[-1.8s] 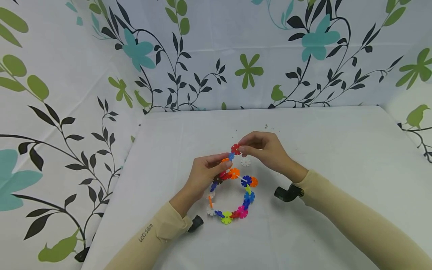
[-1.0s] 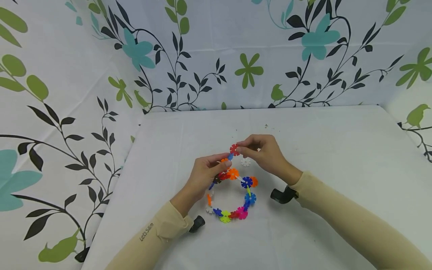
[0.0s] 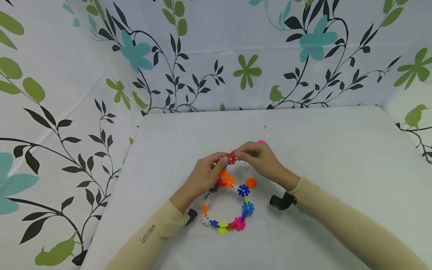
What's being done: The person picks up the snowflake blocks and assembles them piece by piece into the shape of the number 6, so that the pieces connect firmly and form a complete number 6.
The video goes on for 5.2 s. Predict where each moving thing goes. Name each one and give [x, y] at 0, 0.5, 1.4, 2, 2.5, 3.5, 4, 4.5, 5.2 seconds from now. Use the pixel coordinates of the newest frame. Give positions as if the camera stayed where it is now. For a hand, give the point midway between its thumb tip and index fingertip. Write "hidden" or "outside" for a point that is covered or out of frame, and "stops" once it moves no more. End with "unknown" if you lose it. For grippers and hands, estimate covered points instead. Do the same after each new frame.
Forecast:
multicolored snowflake block assembly: [226, 199] [225, 200] [223, 201] [224, 203] [224, 203] [224, 204] [225, 205] [225, 206] [226, 209]
red snowflake block: [231, 158] [225, 158] [222, 158] [223, 160] [224, 160] [224, 161] stops
white snowflake block: [244, 163] [244, 163] [244, 163] [244, 165] [240, 156] [233, 158] stops
left hand: [227, 158] [220, 159] [217, 159] [219, 161] [220, 161] [220, 163] stops
right hand: [231, 154] [244, 137] [242, 162] [242, 166] [234, 156] [230, 159] stops

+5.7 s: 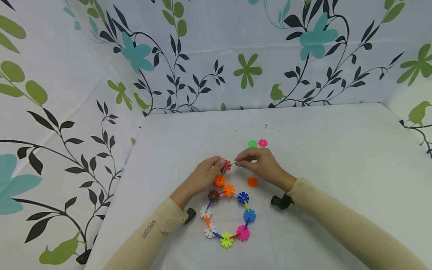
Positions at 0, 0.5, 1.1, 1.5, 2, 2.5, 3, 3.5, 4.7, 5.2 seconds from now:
red snowflake block: [227, 166] [224, 169] [223, 172] [224, 172] [224, 173] [223, 175] [223, 175] [224, 176] [224, 178] [220, 175]
white snowflake block: [234, 162] [232, 164] [228, 167] [229, 167] [230, 167] [229, 167] [230, 167] [230, 168] [230, 172] [227, 171]
orange snowflake block: [252, 181] [252, 181] [252, 181] [253, 183] [247, 176] [243, 170] [239, 166] [238, 167] [236, 169] [234, 168]
left hand: [222, 165] [222, 168] [221, 169] [222, 170] [224, 171] [223, 173] [224, 173] [225, 172] [226, 173] [224, 170]
right hand: [232, 162] [234, 158] [248, 182] [249, 182] [243, 172] [240, 167] [238, 164] [235, 164] [232, 166] [238, 154]

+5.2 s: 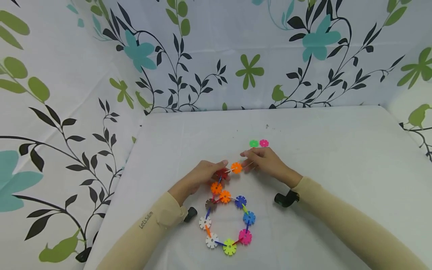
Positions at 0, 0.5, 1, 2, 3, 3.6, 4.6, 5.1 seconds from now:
red snowflake block: [222, 175] [218, 174] [220, 175] [216, 179] stops
white snowflake block: [229, 171] [225, 169] [225, 170] [222, 172] stops
orange snowflake block: [236, 168] [233, 168] [232, 167] [228, 170] stops
red snowflake block: [254, 150] [254, 150] [255, 151] [246, 165] [236, 170] stops
right hand: [240, 154] [257, 149] [253, 152] [243, 163] [235, 173] [233, 172] [235, 172] [254, 146]

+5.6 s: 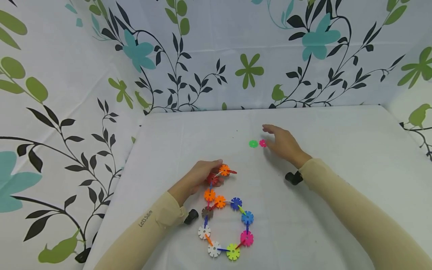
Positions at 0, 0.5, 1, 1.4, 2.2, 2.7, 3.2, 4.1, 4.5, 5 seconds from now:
green snowflake block: [253, 143] [252, 144] [255, 153] [251, 161] [241, 170] [239, 172] [239, 172] [235, 171] stops
right hand: [260, 134] [251, 149] [253, 160] [249, 161] [239, 166] [237, 169] [236, 169] [232, 168] [239, 159] [263, 130]

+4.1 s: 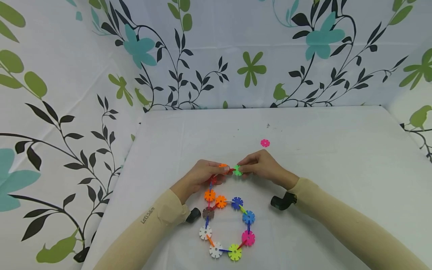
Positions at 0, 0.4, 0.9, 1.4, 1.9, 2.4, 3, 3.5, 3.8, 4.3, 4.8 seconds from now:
pink snowflake block: [265, 143] [265, 143] [265, 143] [265, 142] [266, 142] [259, 155] [252, 167] [247, 170] [245, 170] stops
right hand: [234, 168] [240, 158] [265, 130] [264, 141] [263, 143] [258, 155] [251, 168] [246, 171] [243, 172] stops

